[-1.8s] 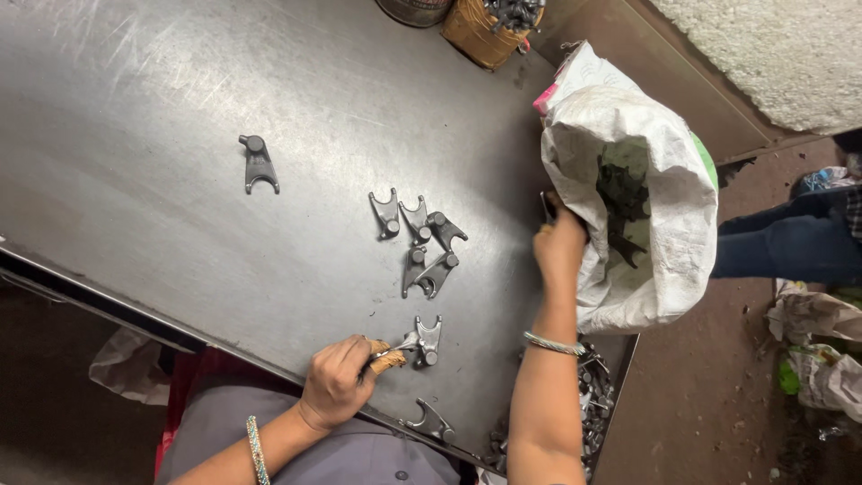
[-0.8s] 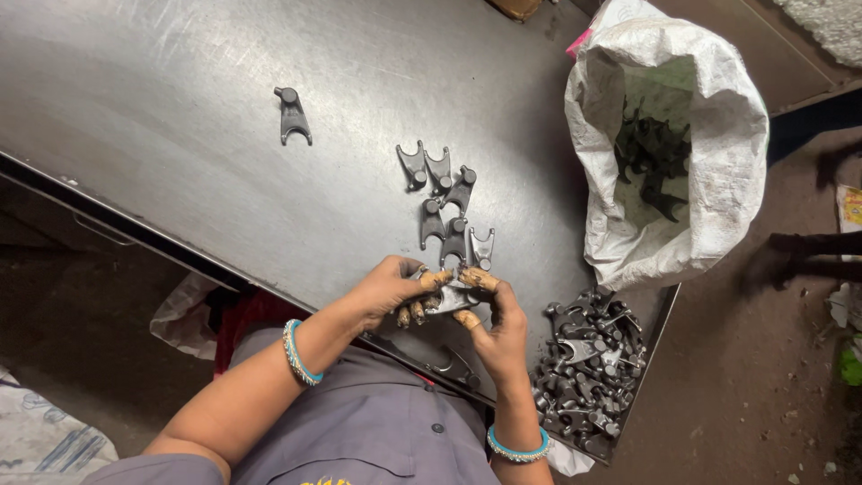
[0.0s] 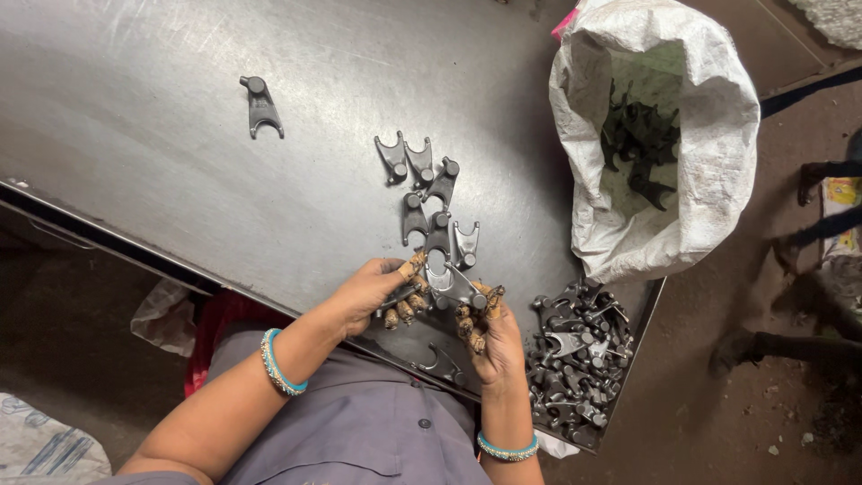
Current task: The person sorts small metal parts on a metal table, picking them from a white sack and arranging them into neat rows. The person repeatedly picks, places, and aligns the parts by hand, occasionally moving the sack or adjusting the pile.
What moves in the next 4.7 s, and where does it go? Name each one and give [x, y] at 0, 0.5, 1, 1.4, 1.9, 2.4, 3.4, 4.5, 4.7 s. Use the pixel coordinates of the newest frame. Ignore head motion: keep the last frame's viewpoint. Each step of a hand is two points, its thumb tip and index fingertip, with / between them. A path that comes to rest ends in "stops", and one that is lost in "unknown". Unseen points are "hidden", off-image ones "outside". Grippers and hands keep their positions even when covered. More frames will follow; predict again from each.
grey metal shift fork: [400, 294] [407, 295] [383, 250] [394, 257] [405, 274] [407, 282] hidden hidden hidden
shiny metal shift fork: [455, 286] [453, 285] [438, 284] [455, 298] [486, 317] [638, 422] hidden hidden hidden
dark metal shift fork: hidden hidden hidden hidden [319, 284] [319, 284] hidden [380, 273] [412, 262]
left hand: [418, 260]/[424, 282] [412, 256]/[430, 271] [403, 243]/[403, 220] [425, 257]/[419, 211] [432, 276]/[433, 241] [432, 283]/[436, 259] [579, 187]/[603, 171] [387, 293]/[381, 250] [416, 269]/[411, 231]
right hand: [492, 294]/[476, 289] [467, 302]/[468, 290] [421, 300]/[462, 278] [442, 309]/[479, 291] [496, 329]/[492, 307] [616, 406]/[637, 403] [657, 418]/[670, 428] [495, 308]/[506, 285] [505, 315]/[507, 296]

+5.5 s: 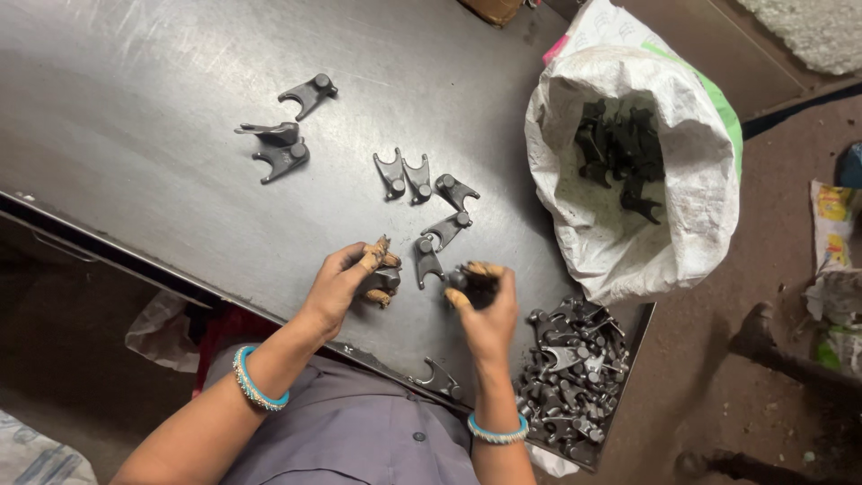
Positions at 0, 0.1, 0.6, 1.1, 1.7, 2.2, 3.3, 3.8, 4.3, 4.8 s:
grey metal shift fork: [461, 280] [467, 286] [503, 332] [656, 475] hidden hidden hidden hidden hidden hidden
dark metal shift fork: [382, 279] [386, 281] [355, 252] [308, 215] [128, 179] [186, 150] [375, 191] [406, 202] stops
grey metal shift fork: hidden hidden hidden hidden hidden hidden [409, 301] [458, 309] [400, 315] [409, 317]
grey metal shift fork: [427, 261] [427, 261] [427, 261] [427, 261] [427, 261] [427, 261] [427, 261] [427, 261] [471, 282] [496, 299]
left hand: [375, 251]/[393, 259] [380, 254]/[397, 263] [377, 263]/[378, 232] [269, 219]/[301, 191] [230, 182]/[168, 135] [234, 202]/[169, 130] [395, 224]/[378, 176] [403, 270]/[398, 243] [401, 284]/[424, 294] [414, 290]/[433, 281]
right hand: [448, 288]/[478, 271] [452, 296]/[483, 280] [503, 347]/[525, 324] outside [425, 234]/[438, 206] [282, 173]/[283, 118] [409, 319]/[429, 283] [468, 326]/[456, 313] [442, 293]/[463, 267] [474, 313]/[484, 289]

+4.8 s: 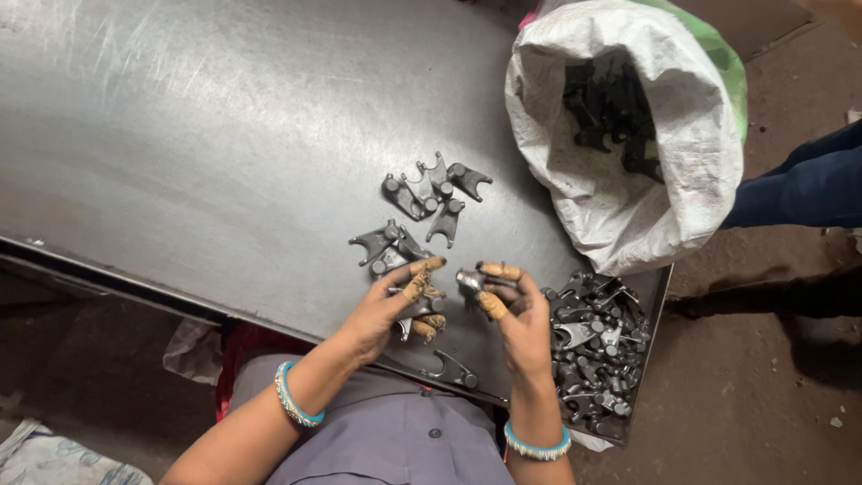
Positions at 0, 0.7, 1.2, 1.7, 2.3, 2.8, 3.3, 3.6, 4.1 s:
white woven sack: [625, 128] [625, 128] [652, 109] [676, 96] [631, 129] stops
grey metal shift fork: [474, 284] [570, 289] [514, 202] [502, 213] [488, 225] [465, 298] [457, 307] [461, 313] [724, 443]
left hand: [417, 282]/[436, 270] [616, 133]/[606, 126] [589, 87]/[558, 97] [624, 76]/[583, 71] [528, 151]/[489, 144] [430, 290]/[433, 289] [421, 299]/[423, 298] [432, 301]/[434, 303] [369, 255]/[363, 230]
right hand: [481, 298]/[488, 272] [543, 280]/[556, 268] [504, 207]/[519, 181] [505, 94]/[531, 70] [477, 236]/[482, 209] [487, 312]/[503, 281] [473, 319]/[490, 290] [468, 328]/[475, 305] [721, 435]/[735, 452]

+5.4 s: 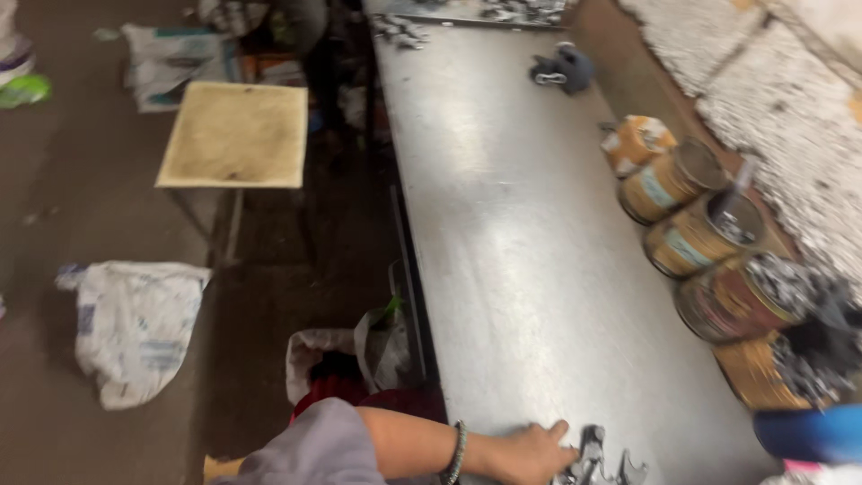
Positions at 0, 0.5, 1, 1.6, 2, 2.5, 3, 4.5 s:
left hand: [549, 482]/[569, 456] [583, 464]/[589, 449] [565, 472]/[568, 457] outside/[590, 483] outside/[587, 481] outside outside outside

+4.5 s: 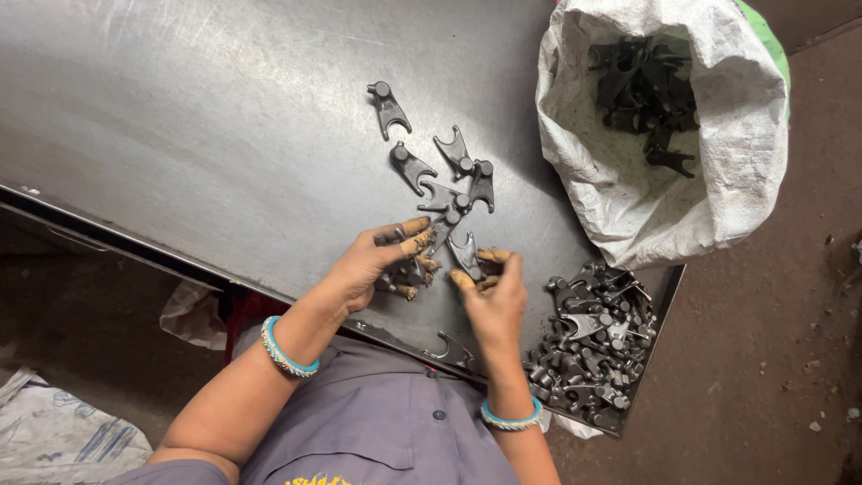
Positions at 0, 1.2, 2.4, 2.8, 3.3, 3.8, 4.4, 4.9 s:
grey metal shift fork: [443, 198] [443, 198] [443, 198] [489, 235] [470, 239] [488, 277] hidden hidden
dark metal shift fork: [412, 168] [412, 168] [412, 168] [452, 217] hidden hidden hidden hidden
left hand: [417, 239]/[430, 225] [404, 214]/[427, 221] [425, 203]/[419, 131] [462, 241]/[455, 185] [430, 222]/[451, 222] [458, 183]/[455, 171] [448, 248]/[470, 261] [387, 228]/[409, 235]
right hand: [455, 274]/[488, 260] [454, 270]/[462, 240] [490, 304]/[512, 282] [541, 307]/[527, 295] [505, 253]/[505, 210] [496, 293]/[515, 268] [510, 303]/[512, 288] [451, 271]/[470, 254]

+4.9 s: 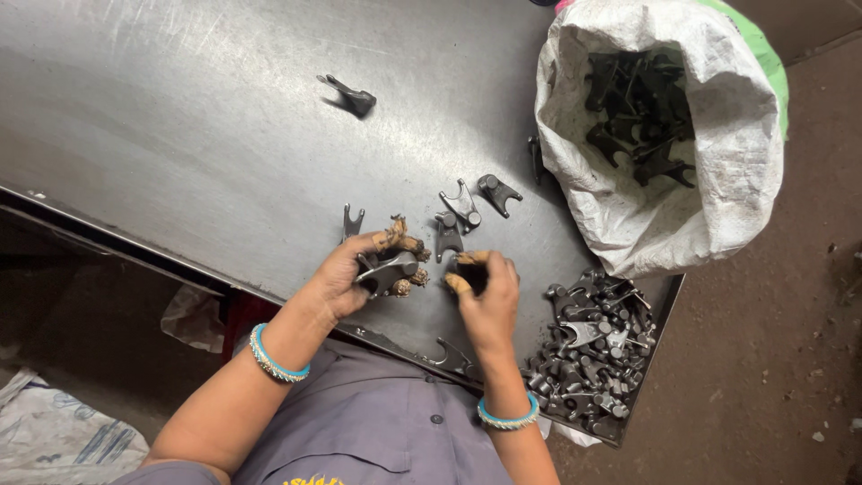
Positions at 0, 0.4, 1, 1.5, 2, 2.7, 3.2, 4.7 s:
dark metal shift fork: [350, 96] [350, 96] [350, 96] [353, 96] [338, 208] hidden hidden hidden
grey metal shift fork: [352, 225] [352, 225] [352, 225] [352, 225] [365, 238] [411, 210] stops
grey metal shift fork: [535, 159] [535, 159] hidden hidden [540, 257] [467, 293] [462, 276] [471, 286]
left hand: [389, 234]/[410, 242] [456, 266]/[468, 284] [631, 136]/[610, 111] [395, 149]/[363, 84] [376, 276]/[370, 200] [448, 277]/[451, 269] [432, 259]/[442, 262] [427, 291]/[410, 244]
right hand: [451, 277]/[469, 261] [481, 298]/[490, 282] [535, 268]/[552, 248] [528, 154]/[535, 116] [526, 261]/[548, 243] [496, 308]/[506, 283] [483, 295]/[482, 280] [464, 305]/[491, 280]

